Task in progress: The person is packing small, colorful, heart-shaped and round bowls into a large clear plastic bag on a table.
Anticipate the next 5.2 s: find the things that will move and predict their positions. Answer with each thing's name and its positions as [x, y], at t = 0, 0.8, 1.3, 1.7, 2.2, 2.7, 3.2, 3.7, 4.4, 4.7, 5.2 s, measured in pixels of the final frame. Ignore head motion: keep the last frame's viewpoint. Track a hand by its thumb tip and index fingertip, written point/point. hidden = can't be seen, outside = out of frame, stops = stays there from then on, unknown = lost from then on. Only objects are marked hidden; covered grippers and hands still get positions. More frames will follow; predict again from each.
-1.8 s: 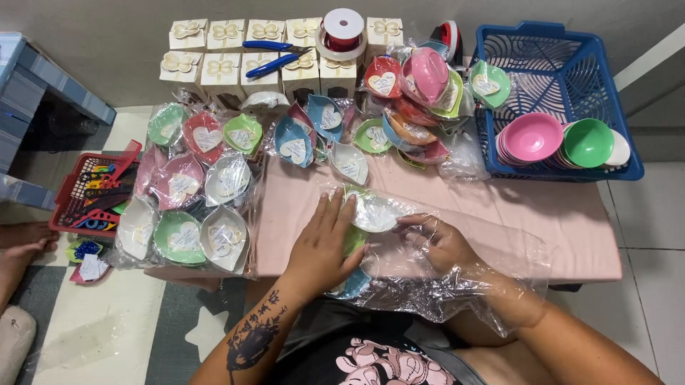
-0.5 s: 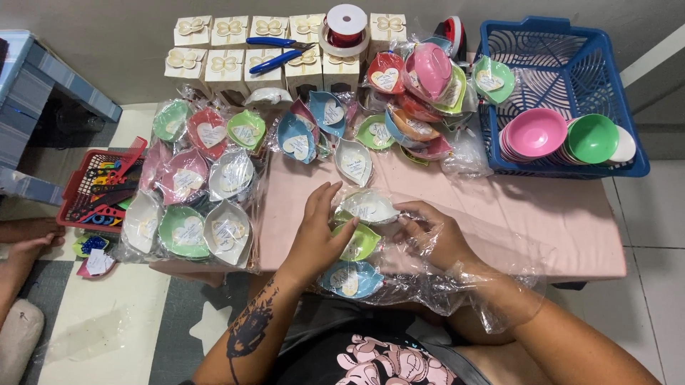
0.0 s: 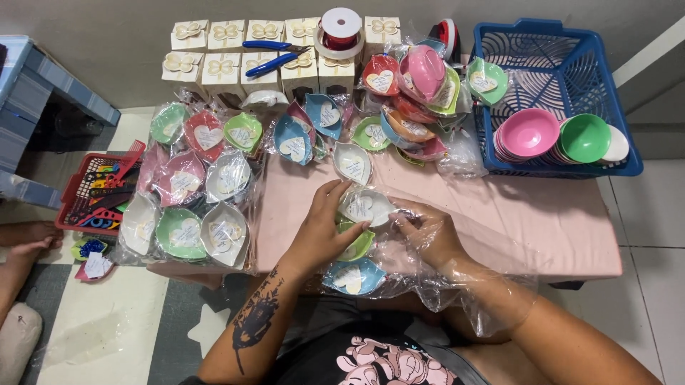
large clear plastic bag: [439, 259] [442, 254] [439, 252] [447, 253] [439, 253] [436, 253] [434, 253] [435, 249] [431, 241] [430, 242] [429, 250]
white leaf-shaped bowl: [367, 206] [362, 202] [356, 200] [358, 197] [357, 197] [357, 198] [354, 202] [355, 198] [346, 185] stops
lime green leaf-shaped bowl: [355, 242] [361, 238] [355, 236] [351, 235] [345, 233] [345, 236] [340, 240] [342, 234] [351, 219] [339, 221] [339, 221]
blue leaf-shaped bowl: [353, 277] [369, 277] [370, 274] [370, 274] [353, 269] [355, 271] [354, 272] [354, 266] [365, 256] [358, 257] [358, 258]
left hand: [371, 225]/[351, 179] [380, 253]/[352, 199] [387, 259]/[377, 208] [383, 247]/[373, 204] [335, 203]/[316, 177] [331, 187]/[337, 189] [329, 183]/[335, 183] [345, 182]/[340, 176] [370, 228]/[344, 189] [365, 258]/[342, 200] [369, 280]/[351, 215]
right hand: [391, 221]/[391, 207] [386, 212]/[388, 205] [383, 214]/[380, 205] [394, 219]/[389, 206] [396, 203]/[388, 189] [388, 206]/[384, 199] [391, 209]/[382, 209] [377, 208]/[380, 203] [402, 231]/[390, 218] [399, 241]/[387, 233] [376, 265]/[376, 243]

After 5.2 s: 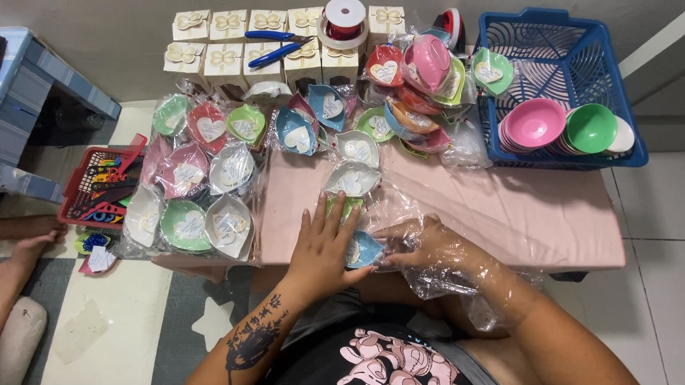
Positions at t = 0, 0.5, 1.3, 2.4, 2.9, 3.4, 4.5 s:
large clear plastic bag: [433, 241] [433, 239] [440, 231] [442, 228] [424, 221] [422, 222] [419, 230]
blue leaf-shaped bowl: [326, 106] [326, 106] [326, 106] [326, 106] [328, 106] [346, 100] [361, 122]
left hand: [373, 271]/[356, 206] [379, 268]/[359, 206] [382, 244]/[368, 192] stops
right hand: [381, 256]/[380, 234] [382, 248]/[376, 240] [506, 240]/[486, 226] [380, 161]/[379, 162] [341, 106]/[343, 82] [363, 89]/[361, 80] [322, 148]/[333, 143]

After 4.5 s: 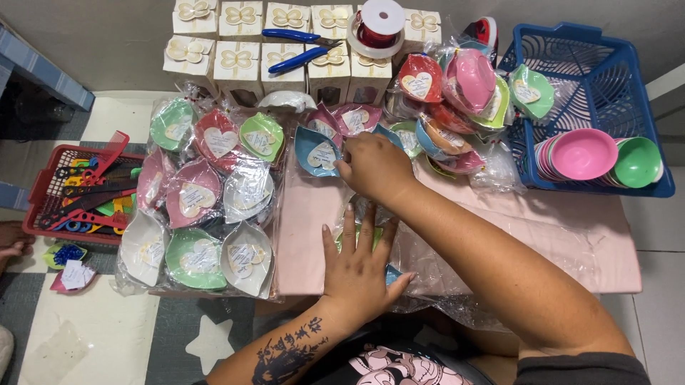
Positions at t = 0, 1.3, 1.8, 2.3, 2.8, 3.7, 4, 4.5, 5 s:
large clear plastic bag: [449, 262] [457, 256] [468, 261] [478, 272] [479, 283] [481, 300] [476, 295] [479, 299] [482, 300]
pink leaf-shaped bowl: [474, 78] [470, 80] [494, 133] [644, 280] [564, 304] [422, 253] [399, 247] stops
pink leaf-shaped bowl: hidden [444, 102] [384, 162] stops
left hand: [409, 272]/[389, 217] [408, 272]/[389, 216] [406, 273]/[389, 218] [417, 278]/[397, 222] [402, 250]/[398, 211] [386, 278]/[379, 226] [389, 281]/[379, 227] [387, 272]/[375, 248] [385, 265]/[385, 260]
right hand: [343, 165]/[353, 159] [467, 101]/[476, 43] [506, 167]/[511, 104] [625, 311]/outside [576, 333]/[591, 293] [453, 265]/[448, 239] [436, 262]/[435, 233] [435, 266]/[437, 245] [426, 266]/[426, 241]

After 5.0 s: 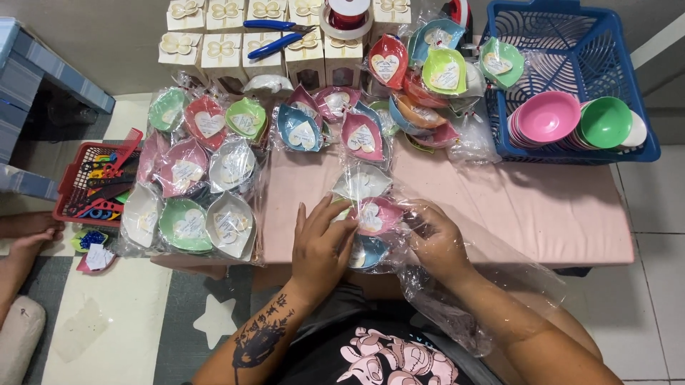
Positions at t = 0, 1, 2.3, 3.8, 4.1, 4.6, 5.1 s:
large clear plastic bag: [449, 257] [449, 258] [448, 261] [447, 240] [445, 235] stops
pink leaf-shaped bowl: [375, 216] [354, 220] [363, 210] hidden hidden hidden hidden
lime green leaf-shaped bowl: [444, 71] [444, 71] [444, 71] [444, 71] [444, 71] [440, 82] [453, 131]
left hand: [357, 229]/[357, 223] [351, 225]/[333, 181] [358, 220]/[365, 184] [383, 248]/[357, 188] stops
right hand: [397, 229]/[397, 206] [379, 223]/[375, 210] [394, 243]/[383, 234] [602, 128]/[581, 121] [485, 76]/[469, 35] [448, 106]/[446, 75] [471, 138]/[468, 60]

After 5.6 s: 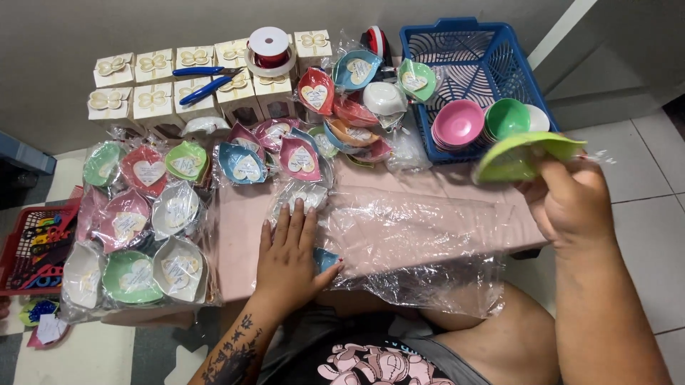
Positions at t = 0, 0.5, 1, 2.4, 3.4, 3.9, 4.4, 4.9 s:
large clear plastic bag: [396, 246] [397, 247] [392, 253] [392, 259] [386, 258] [387, 260] [390, 257] [383, 250]
lime green leaf-shaped bowl: [524, 156] [510, 271] [413, 238] [331, 254] [317, 266] [310, 272] [316, 275] [323, 278]
left hand: [341, 262]/[307, 210] [340, 267]/[308, 211] [339, 291]/[306, 213] [336, 285]/[307, 212] [332, 275]/[304, 207] [297, 258]/[294, 223] [336, 250]/[315, 210] [328, 249]/[310, 206]
right hand: [535, 157]/[530, 145] [520, 273]/[522, 249] [428, 231]/[423, 209] [356, 247]/[351, 238] [341, 266]/[324, 246] [341, 271]/[329, 258] [347, 263]/[336, 249] [393, 246]/[382, 232]

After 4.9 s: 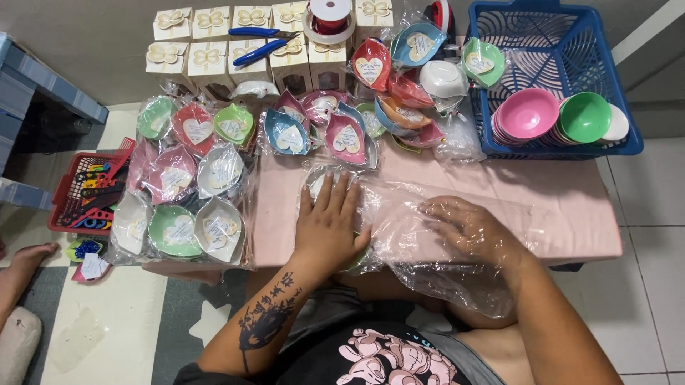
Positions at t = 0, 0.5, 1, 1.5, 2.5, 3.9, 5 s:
large clear plastic bag: [423, 237] [425, 230] [399, 220] [415, 224] [421, 234] [393, 234] [414, 248]
blue leaf-shaped bowl: [354, 113] [354, 113] [354, 113] [354, 113] [354, 113] [349, 143] [544, 213]
pink leaf-shaped bowl: [346, 139] [346, 139] [346, 139] [368, 139] [546, 212] [439, 192] [439, 192]
left hand: [367, 229]/[353, 184] [367, 229]/[348, 183] [367, 227]/[350, 183] [367, 228]/[351, 183] [363, 236]/[350, 193] [357, 240]/[339, 195] [358, 241]/[353, 197]
right hand: [434, 235]/[423, 220] [468, 135]/[443, 124] [338, 110]/[330, 111] [395, 125]/[398, 120] [585, 234]/[586, 217] [367, 134]/[333, 119] [535, 243]/[576, 196]

